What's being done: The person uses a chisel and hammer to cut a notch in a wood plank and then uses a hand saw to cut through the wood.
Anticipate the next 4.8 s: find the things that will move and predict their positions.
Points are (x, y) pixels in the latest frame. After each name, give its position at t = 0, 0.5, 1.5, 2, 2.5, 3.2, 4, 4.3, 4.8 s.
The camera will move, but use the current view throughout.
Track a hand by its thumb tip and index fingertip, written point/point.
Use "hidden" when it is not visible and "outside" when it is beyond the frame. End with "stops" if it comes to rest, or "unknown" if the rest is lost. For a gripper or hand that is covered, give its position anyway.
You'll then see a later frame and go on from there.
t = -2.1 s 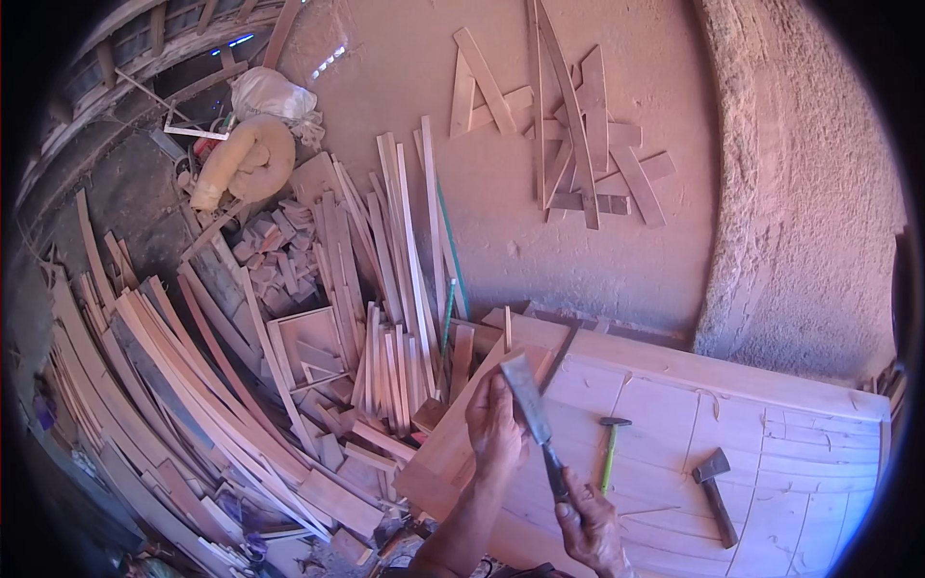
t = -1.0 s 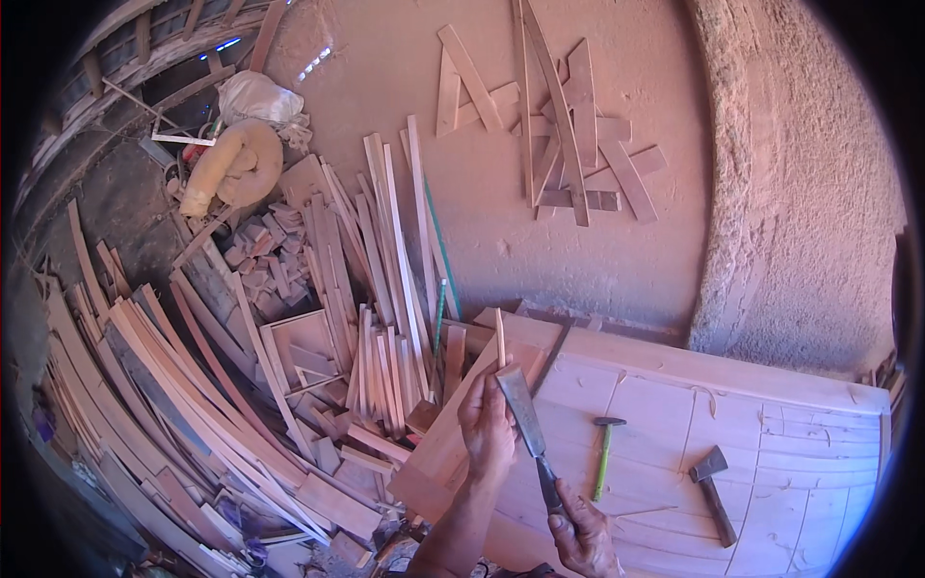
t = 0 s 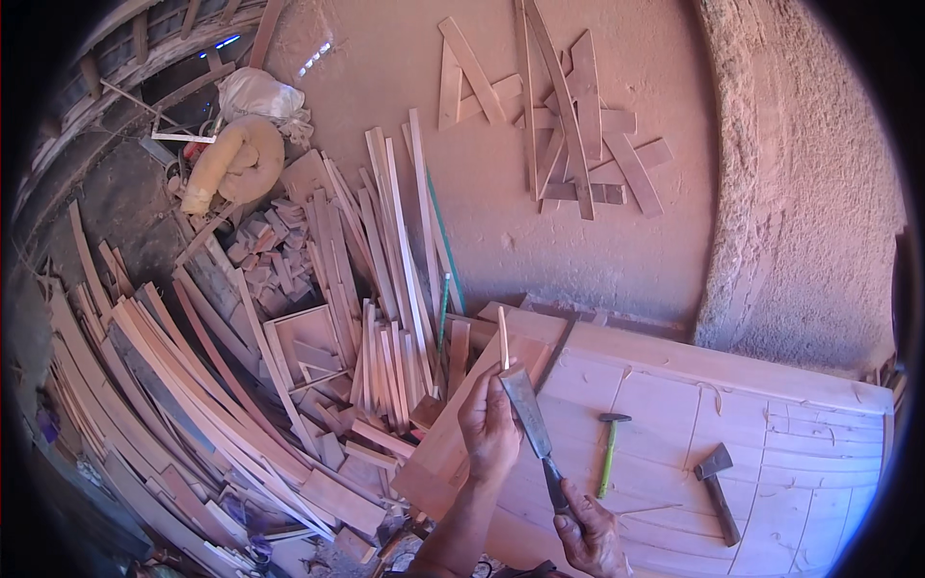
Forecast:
wide chisel with wooden handle: (546, 457) (606, 404) (562, 429) (620, 371) (536, 455) (557, 430) (561, 431) (526, 458) (602, 367)
thin wooden peg: (504, 342) (512, 372) (497, 372) (586, 452) (488, 354) (487, 376) (484, 379) (484, 361) (528, 425)
left hand: (495, 381)/(514, 368) (510, 403)/(523, 385) (487, 395)/(499, 373) (552, 470)/(557, 448) (478, 390)/(493, 369) (483, 406)/(489, 384) (479, 403)/(489, 381) (479, 399)/(490, 379) (521, 451)/(535, 432)
right hand: (565, 517)/(569, 487) (606, 475)/(620, 432) (576, 498)/(582, 460) (607, 444)/(623, 405) (557, 515)/(559, 481) (569, 495)/(579, 456) (570, 497)/(579, 459) (549, 521)/(554, 483) (591, 440)/(612, 402)

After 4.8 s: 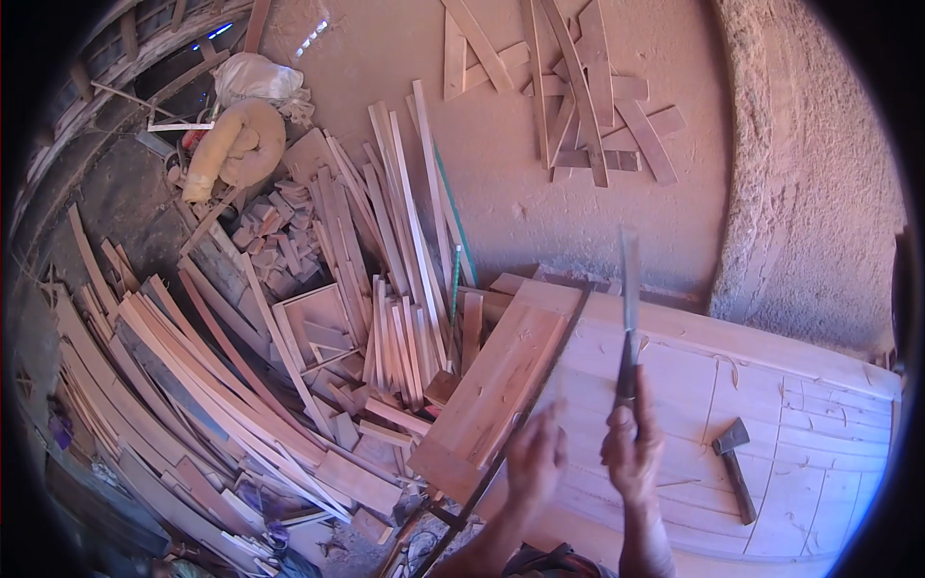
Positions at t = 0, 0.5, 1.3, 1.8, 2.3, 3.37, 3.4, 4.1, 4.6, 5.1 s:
wide chisel with wooden handle: (629, 335) (552, 436) (552, 438) (625, 333) (539, 430) (600, 364) (599, 374) (609, 352) (642, 399) (648, 379)
thin wooden peg: (554, 397) (508, 328) (503, 335) (590, 436) (494, 331) (530, 390) (528, 378) (535, 384) (492, 357) (498, 303)
left hand: (547, 425)/(560, 404) (503, 366)/(506, 342) (498, 372)/(505, 346) (552, 444)/(554, 420) (492, 367)/(497, 344) (542, 411)/(543, 390) (534, 402)/(538, 382) (533, 401)/(538, 384) (477, 366)/(486, 351) (506, 308)/(508, 312)
right hand: (618, 412)/(638, 373) (570, 497)/(576, 460) (571, 501)/(575, 464) (617, 403)/(631, 366) (565, 493)/(566, 456) (608, 438)/(614, 401) (613, 441)/(619, 404) (615, 421)/(623, 386) (637, 452)/(657, 429) (672, 459)/(691, 444)

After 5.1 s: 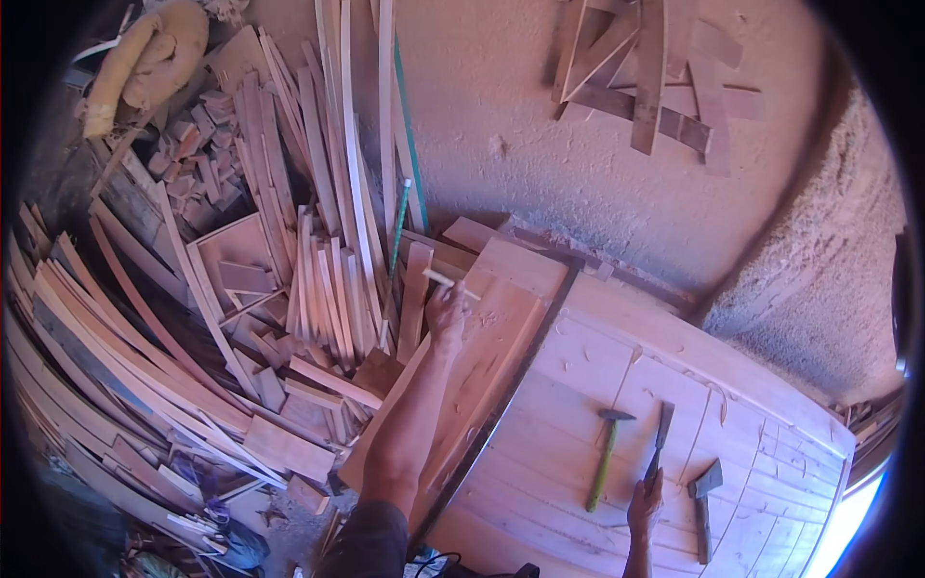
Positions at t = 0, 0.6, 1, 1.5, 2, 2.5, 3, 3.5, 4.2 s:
wide chisel with wooden handle: (658, 451) (550, 311) stops
small hammer with green handle: (606, 458) (594, 435) (571, 382) (484, 219) (482, 239) (462, 214) (514, 207) (473, 235) (491, 244)
thin wooden peg: (451, 285) (471, 258) (477, 251) (485, 256) stops
left hand: (461, 285)/(462, 289) (480, 263)/(480, 263) (485, 260)/(484, 258) (492, 264)/(488, 264) (480, 273)/(474, 287) (479, 282)/(469, 292) (479, 274)/(473, 286) (477, 257)/(473, 281) (485, 256)/(478, 279)
right hand: (640, 487)/(661, 471) (596, 478)/(620, 458) (587, 435)/(597, 422) (514, 273)/(509, 234) (526, 281)/(517, 244) (499, 263)/(500, 225) (520, 252)/(526, 214) (512, 274)/(505, 238) (525, 291)/(524, 259)

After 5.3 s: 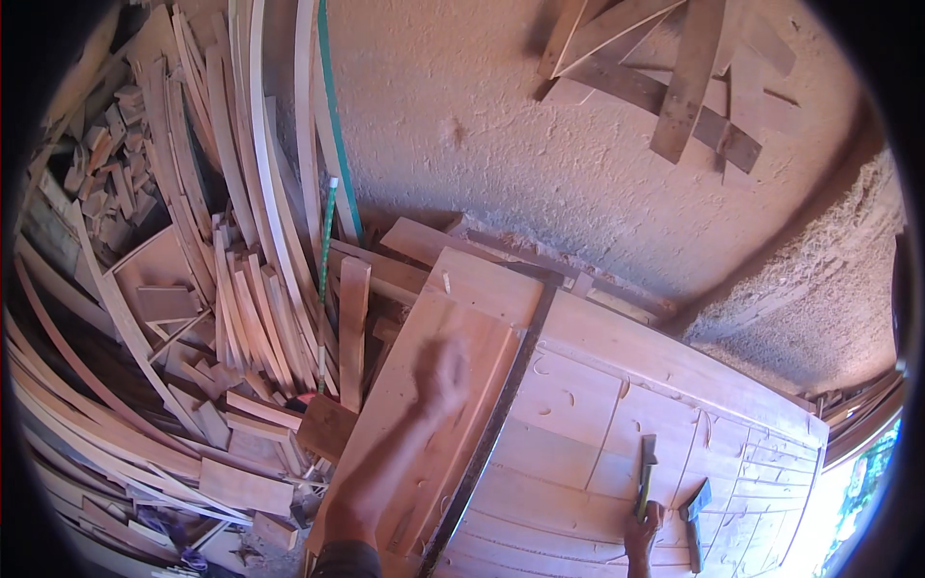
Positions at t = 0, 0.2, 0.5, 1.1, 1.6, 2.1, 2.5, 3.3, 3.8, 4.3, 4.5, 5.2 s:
wide chisel with wooden handle: (643, 484) (643, 484) (571, 442) (516, 304) (518, 303) (374, 291) (364, 309) (372, 316) (371, 275) (330, 358) (330, 379) (343, 371)
small hammer with green handle: (643, 494) (644, 495) (638, 444) (600, 449) (610, 368) (583, 379) (480, 314) (296, 318) (259, 238) (433, 288) (503, 372) (511, 384)
left hand: (462, 352)/(464, 342) (572, 492)/(597, 485) (570, 457)/(581, 449) (539, 318)/(535, 305) (539, 315)/(534, 302) (382, 275)/(368, 276) (375, 286)/(359, 294) (410, 288)/(385, 293) (386, 254)/(377, 256) (349, 346)/(354, 348) (360, 365)/(362, 366) (380, 367)/(374, 367)
right hand: (634, 518)/(639, 513) (611, 521)/(620, 511) (613, 463)/(620, 459) (596, 465)/(594, 453) (616, 377)/(628, 357) (581, 401)/(590, 368) (483, 344)/(488, 299) (337, 301)/(287, 311) (298, 239)/(279, 241) (454, 307)/(443, 282) (521, 389)/(510, 365) (415, 239)/(423, 253)

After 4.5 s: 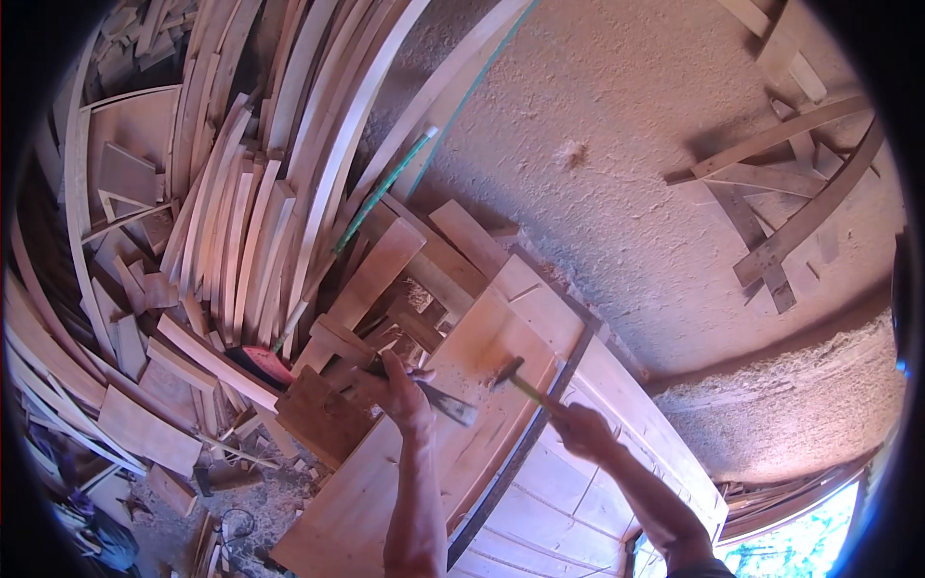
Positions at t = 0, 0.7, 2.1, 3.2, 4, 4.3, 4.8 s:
wide chisel with wooden handle: (395, 371) (413, 378) outside outside outside outside outside
thin wooden peg: (525, 292) hidden outside outside outside (709, 562) (736, 568)
left hand: (389, 350)/(381, 349) (418, 361)/(400, 356) outside outside outside outside outside
right hand: (552, 416)/(546, 391) (485, 232)/(482, 249) outside outside outside outside outside

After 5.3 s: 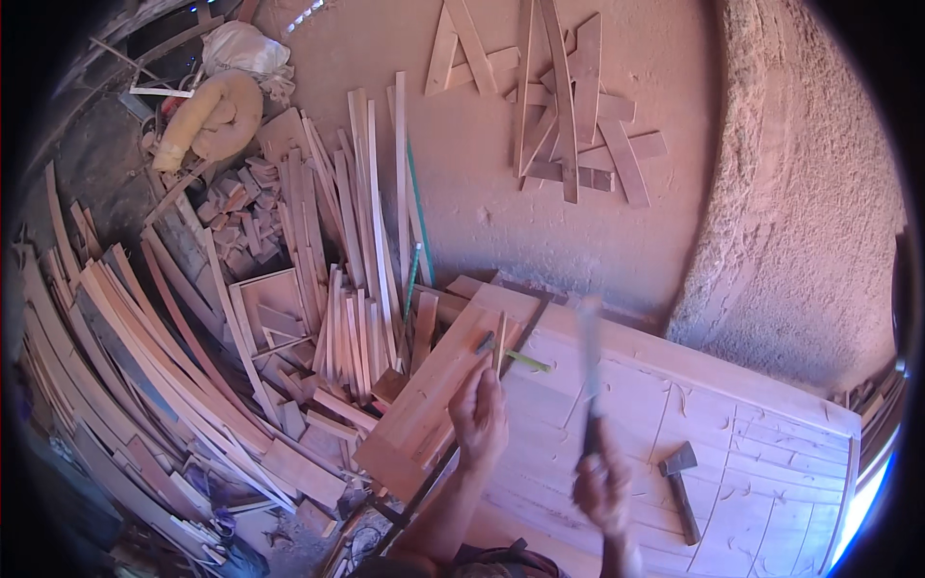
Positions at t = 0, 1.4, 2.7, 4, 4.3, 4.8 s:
wide chisel with wooden handle: (593, 403) (534, 451) (594, 372) (542, 409) (507, 432) (515, 441)
thin wooden peg: (500, 345) (509, 336) (501, 378) (467, 354) (478, 337) (479, 352)
left hand: (491, 379)/(495, 357) (498, 373)/(509, 351) (494, 402)/(507, 398) (464, 391)/(463, 370) (478, 386)/(475, 362) (466, 375)/(481, 379)
right hand: (588, 463)/(601, 420) (543, 505)/(548, 465) (585, 430)/(591, 391) (548, 462)/(553, 428) (519, 482)/(524, 448) (527, 493)/(533, 458)

